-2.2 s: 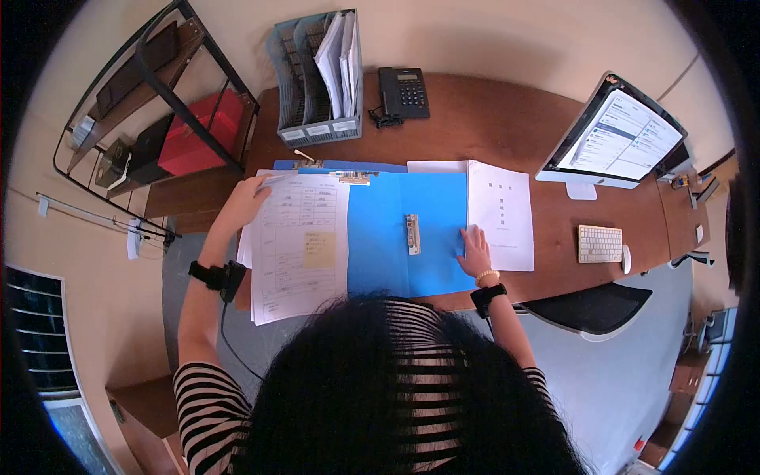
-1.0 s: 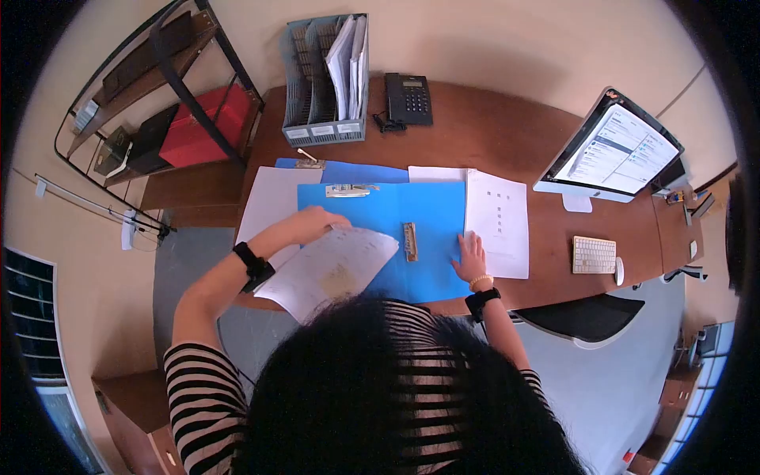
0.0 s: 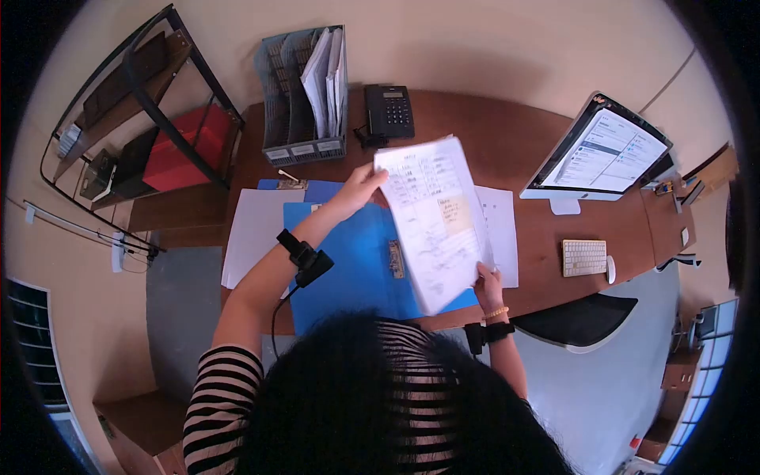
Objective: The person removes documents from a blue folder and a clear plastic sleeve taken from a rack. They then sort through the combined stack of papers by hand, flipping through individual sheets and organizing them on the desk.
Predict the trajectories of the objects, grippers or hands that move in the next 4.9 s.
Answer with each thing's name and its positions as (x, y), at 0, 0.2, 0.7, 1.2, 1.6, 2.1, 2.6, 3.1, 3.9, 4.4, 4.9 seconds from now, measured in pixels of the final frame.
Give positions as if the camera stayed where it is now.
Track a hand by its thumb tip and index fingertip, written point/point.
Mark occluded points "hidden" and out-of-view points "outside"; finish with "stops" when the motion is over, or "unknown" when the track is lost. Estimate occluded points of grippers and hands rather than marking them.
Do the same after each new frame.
stack of forms with yellow sticky note: (435, 223) (465, 236) (472, 243) stops
bright blue clip folder: (384, 259) (384, 259) (384, 258) (349, 240) (380, 237) (383, 239) (383, 230) (423, 169) (463, 134) stops
left hand: (386, 171)/(393, 174) (355, 190)/(356, 178) (296, 263)/(294, 268) (282, 198)/(285, 198) (351, 245)/(347, 232) (354, 257)/(340, 236) (358, 248)/(345, 231) (371, 203)/(370, 184) (310, 145)/(294, 126) (319, 85)/(311, 80) (317, 73)/(309, 74)
right hand: (480, 263)/(476, 258) (503, 277)/(501, 276) (502, 277)/(514, 268) (485, 271)/(494, 257) (438, 272)/(437, 266) (438, 255)/(424, 264) (419, 267)/(423, 241) (448, 233)/(448, 217) (473, 165)/(479, 156) (474, 174)/(481, 170) (461, 181)/(467, 168)

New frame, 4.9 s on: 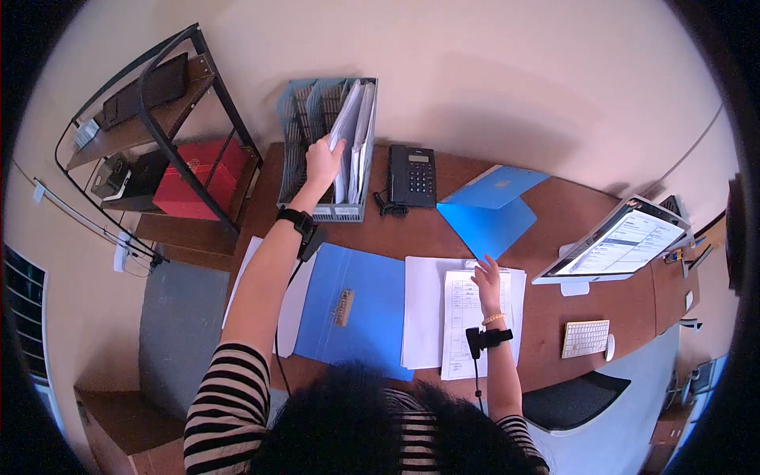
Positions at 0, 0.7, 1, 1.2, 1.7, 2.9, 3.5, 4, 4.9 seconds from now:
clear snap-button document pouch: (344, 128) (291, 120) (295, 185) (339, 235) (298, 253) (380, 366) (399, 345) (373, 332) (349, 321)
empty transparent plastic folder: hidden (338, 154) (346, 249) (375, 325) (426, 337) (342, 397) stops
thick stack of printed forms: hidden (293, 124) (294, 196) (340, 253) (299, 281) (375, 400) (396, 362) (366, 351) (342, 336)
left hand: (344, 140)/(336, 138) (247, 72)/(238, 73) (220, 139)/(221, 130) (264, 194)/(269, 185) (213, 249)/(226, 239) (329, 396)/(338, 379) (323, 379)/(345, 382) (337, 345)/(328, 301) (290, 303)/(290, 307)
right hand: (477, 271)/(485, 256) (454, 291)/(458, 273) (410, 309)/(415, 282) (396, 328)/(397, 306) (452, 367)/(452, 365) (446, 366)/(410, 364) (429, 389)/(458, 355) (401, 387)/(434, 353) (376, 369)/(401, 332)

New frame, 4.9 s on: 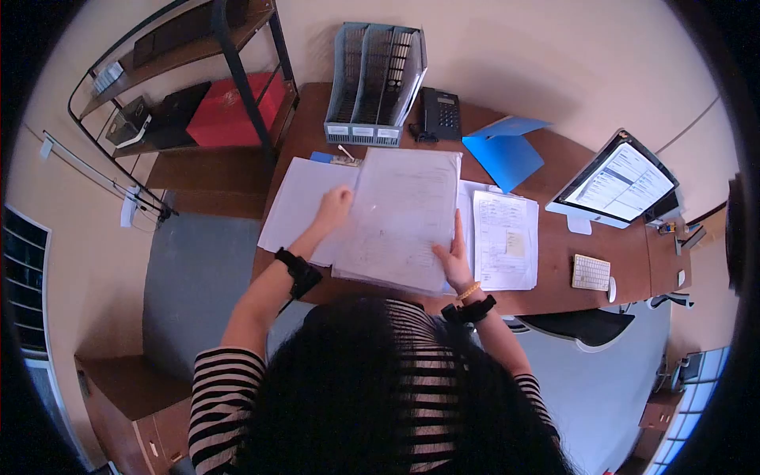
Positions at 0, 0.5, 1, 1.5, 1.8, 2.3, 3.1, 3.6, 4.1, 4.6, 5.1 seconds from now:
clear snap-button document pouch: (399, 218) (389, 206) (403, 197) (398, 220) (396, 221) (386, 210) (370, 199) (357, 195) (357, 197) (349, 196) (350, 197)
thick stack of printed forms: (401, 221) (398, 211) (408, 199) (400, 222) (398, 224) (390, 213) (380, 203) (368, 199) (366, 201) stops
left hand: (348, 196)/(346, 201) (345, 161)/(348, 165) (400, 164)/(399, 175) (410, 190)/(404, 199) (407, 192)/(404, 201) (376, 181)/(376, 188) (341, 174)/(347, 180) (336, 170)/(341, 175) (341, 169)/(345, 175) (326, 164)/(331, 169) (330, 166)/(334, 169)
right hand: (435, 248)/(457, 212) (431, 251)/(436, 224) (440, 217)/(447, 191) (417, 221)/(431, 198) (415, 215)/(428, 198) (403, 215)/(410, 198) (392, 216)/(395, 197) (378, 221)/(381, 192) (373, 222)/(374, 191) (369, 225)/(366, 198) (368, 221)/(367, 200)

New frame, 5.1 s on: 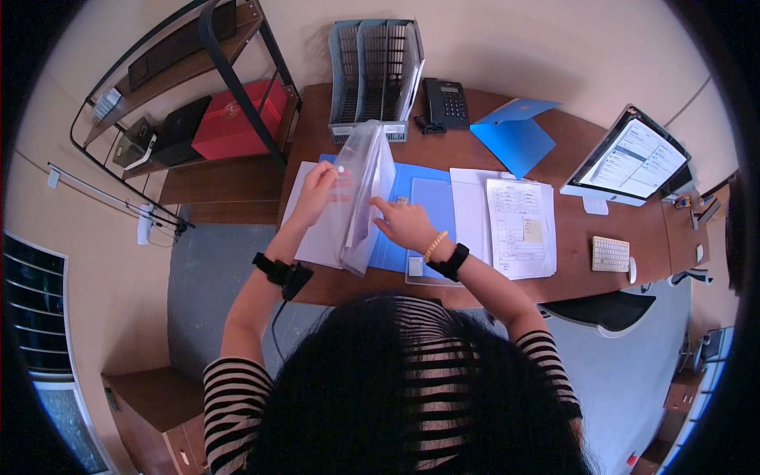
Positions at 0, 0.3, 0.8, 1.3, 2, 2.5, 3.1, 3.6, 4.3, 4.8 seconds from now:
clear snap-button document pouch: (359, 199) (360, 200) (361, 200) (363, 199) (378, 203) (399, 215) (382, 206) (362, 217) (316, 218) (284, 198)
thick stack of printed forms: (369, 202) (372, 202) (372, 203) (374, 202) (383, 203) (402, 215) (389, 206) (376, 217) (487, 211) (390, 201)
left hand: (335, 170)/(340, 173) (337, 172)/(342, 175) (337, 172)/(343, 177) (339, 172)/(343, 178) (363, 181)/(371, 186) (362, 211)/(368, 219) (332, 219)/(343, 224) (299, 208)/(300, 217) (270, 230)/(261, 228) (315, 184)/(348, 195)
right hand: (379, 222)/(376, 201) (379, 218)/(383, 202) (380, 219)/(386, 202) (377, 220)/(389, 203) (381, 208)/(396, 215) (399, 207)/(403, 213) (418, 193)/(406, 202) (436, 193)/(423, 196) (515, 198)/(507, 199) (464, 221)/(456, 204)

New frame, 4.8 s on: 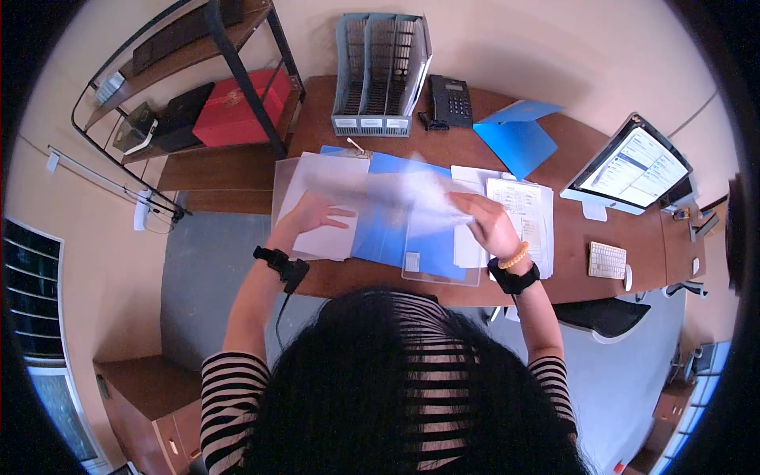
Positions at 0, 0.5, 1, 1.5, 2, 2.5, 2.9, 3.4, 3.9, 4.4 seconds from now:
thick stack of printed forms: (392, 194) (386, 225) (381, 202) (334, 199) (324, 224) (348, 215) (354, 220) stops
white SF courier envelope: (420, 67) (420, 67) (420, 67) (420, 67) (420, 67) (420, 67) (420, 67) (421, 40) (397, 34) (387, 57)
left hand: (317, 173)/(349, 186) (361, 218)/(374, 227) (338, 214)/(339, 206) (300, 219)/(301, 212) (290, 239)/(286, 222) (315, 227)/(310, 208) (364, 158)/(357, 140) (428, 60)/(419, 52) (377, 20)/(378, 20) (328, 18)/(332, 18)
right hand: (465, 218)/(458, 199) (453, 212)/(436, 201) (446, 214)/(437, 185) (391, 231)/(382, 200) (414, 239)/(406, 227) (426, 235)/(422, 225) (442, 235)/(438, 229) (451, 229)/(448, 224) (456, 227)/(452, 223) (458, 217)/(457, 203)

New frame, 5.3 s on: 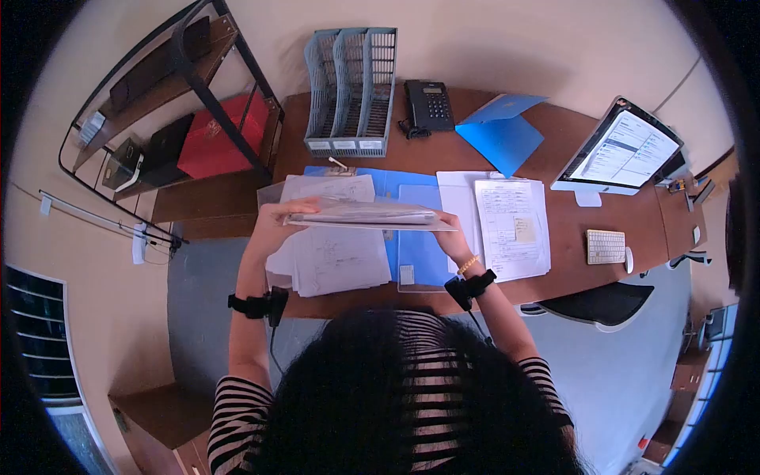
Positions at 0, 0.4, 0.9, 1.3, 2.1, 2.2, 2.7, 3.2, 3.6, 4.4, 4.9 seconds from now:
white SF courier envelope: (372, 223) (396, 241) (389, 268) (446, 220) stops
clear pouch with white title-page document: (366, 210) (341, 228) (341, 228) (314, 220) (362, 216) (368, 218) (373, 227) stops
left hand: (306, 228)/(316, 212) (290, 256)/(291, 237) (303, 253)/(308, 246) (278, 250)/(279, 241) (327, 244)/(325, 230) (335, 247)/(332, 232) (339, 252)/(332, 234) (365, 239)/(344, 213) (363, 238)/(352, 215) (351, 225)/(349, 221) (312, 227)/(318, 216)
right hand: (426, 222)/(420, 214) (406, 239)/(397, 229) (423, 244)/(415, 239) (484, 230)/(480, 223) (475, 235)/(473, 226) (464, 239)/(461, 231) (432, 255)/(428, 250) (420, 255)/(419, 250) (417, 255)/(419, 251) stops

